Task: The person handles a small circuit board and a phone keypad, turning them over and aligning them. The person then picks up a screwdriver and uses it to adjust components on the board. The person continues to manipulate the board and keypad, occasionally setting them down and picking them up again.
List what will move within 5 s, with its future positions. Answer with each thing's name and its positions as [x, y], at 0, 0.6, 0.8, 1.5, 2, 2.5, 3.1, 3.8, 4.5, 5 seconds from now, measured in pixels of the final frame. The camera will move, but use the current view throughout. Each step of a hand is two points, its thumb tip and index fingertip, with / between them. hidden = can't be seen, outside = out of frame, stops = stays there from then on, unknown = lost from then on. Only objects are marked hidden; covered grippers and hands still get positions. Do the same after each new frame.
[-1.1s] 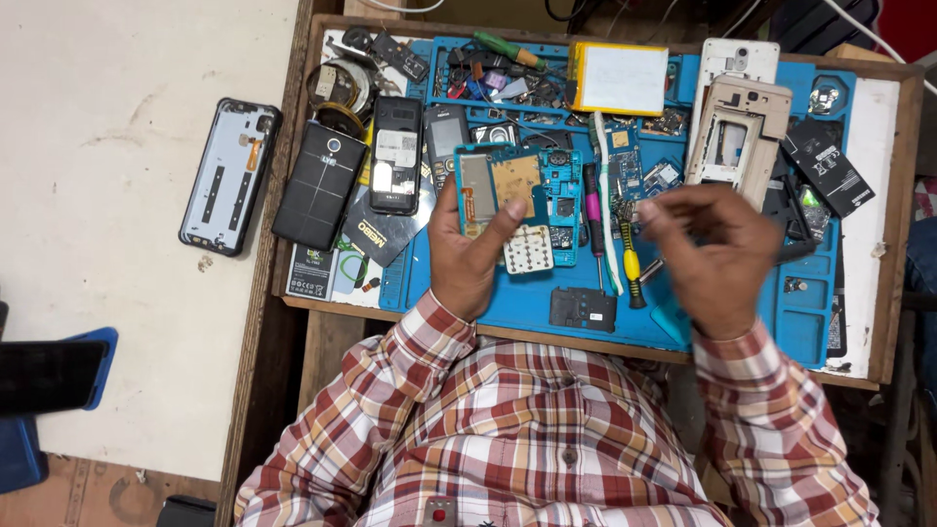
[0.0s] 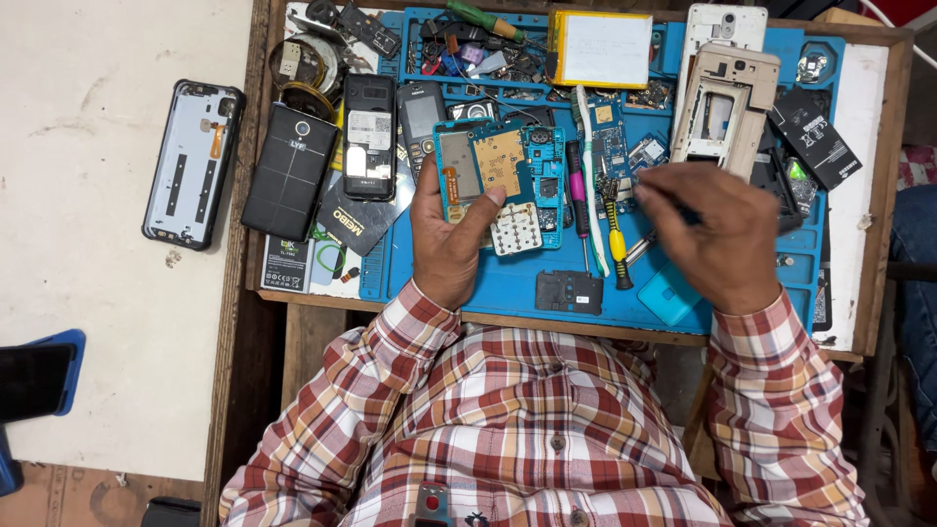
teal phone circuit board: [507, 190] [544, 205] [554, 187] [520, 195] [523, 201] [529, 207] [539, 212] [564, 204] [537, 207] [543, 207]
teal phone front housing with keypad: [457, 176] [490, 197] [492, 187] [500, 204] [498, 215] [521, 204] [529, 209] [557, 198] [534, 202] [540, 203]
left hand: [498, 191]/[478, 147] [521, 216]/[503, 159] [514, 209]/[504, 153] [512, 207]/[520, 145] [489, 197]/[540, 163] [498, 201]/[538, 168] [528, 235]/[553, 184] [535, 234]/[536, 179] [503, 197]/[497, 148] [519, 203]/[504, 159]
right hand: [637, 196]/[644, 177] [565, 253]/[569, 197] [570, 237]/[577, 200] [515, 271]/[535, 219] [514, 281]/[524, 227] [510, 281]/[536, 211] [509, 283]/[540, 199] [608, 203]/[628, 161] [572, 248]/[583, 174] [584, 243]/[600, 164]

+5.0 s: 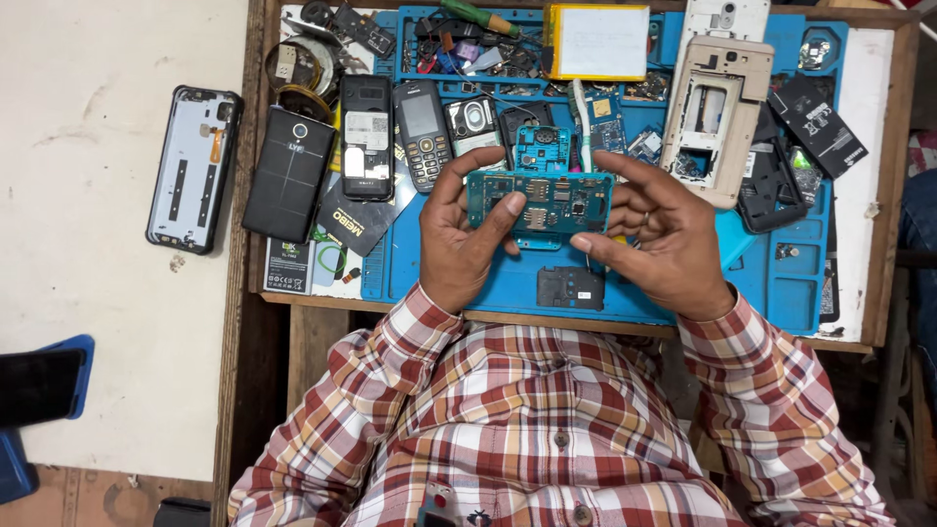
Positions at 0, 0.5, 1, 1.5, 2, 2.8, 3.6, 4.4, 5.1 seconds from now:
teal phone circuit board: [540, 203] [572, 209] [571, 223] [571, 238] [578, 237] [580, 230] [575, 232] [574, 214] [544, 191]
teal phone front housing with keypad: [537, 199] [567, 205] [568, 217] [569, 229] [576, 229] [576, 229] [569, 230] [569, 211] [542, 187]
left hand: [516, 200]/[501, 156] [548, 239]/[556, 209] [555, 248]/[561, 225] [552, 252]/[564, 227] [556, 262]/[568, 232] [534, 227]/[577, 224] [536, 232]/[576, 223] [540, 233]/[554, 212] [520, 216]/[525, 182]
right hand: [583, 239]/[598, 158] [617, 204]/[635, 150] [613, 212]/[635, 166] [600, 247]/[627, 210] [607, 242]/[631, 211] [616, 196]/[622, 162] [611, 195]/[609, 163] [608, 201]/[625, 149] [571, 237]/[568, 207]

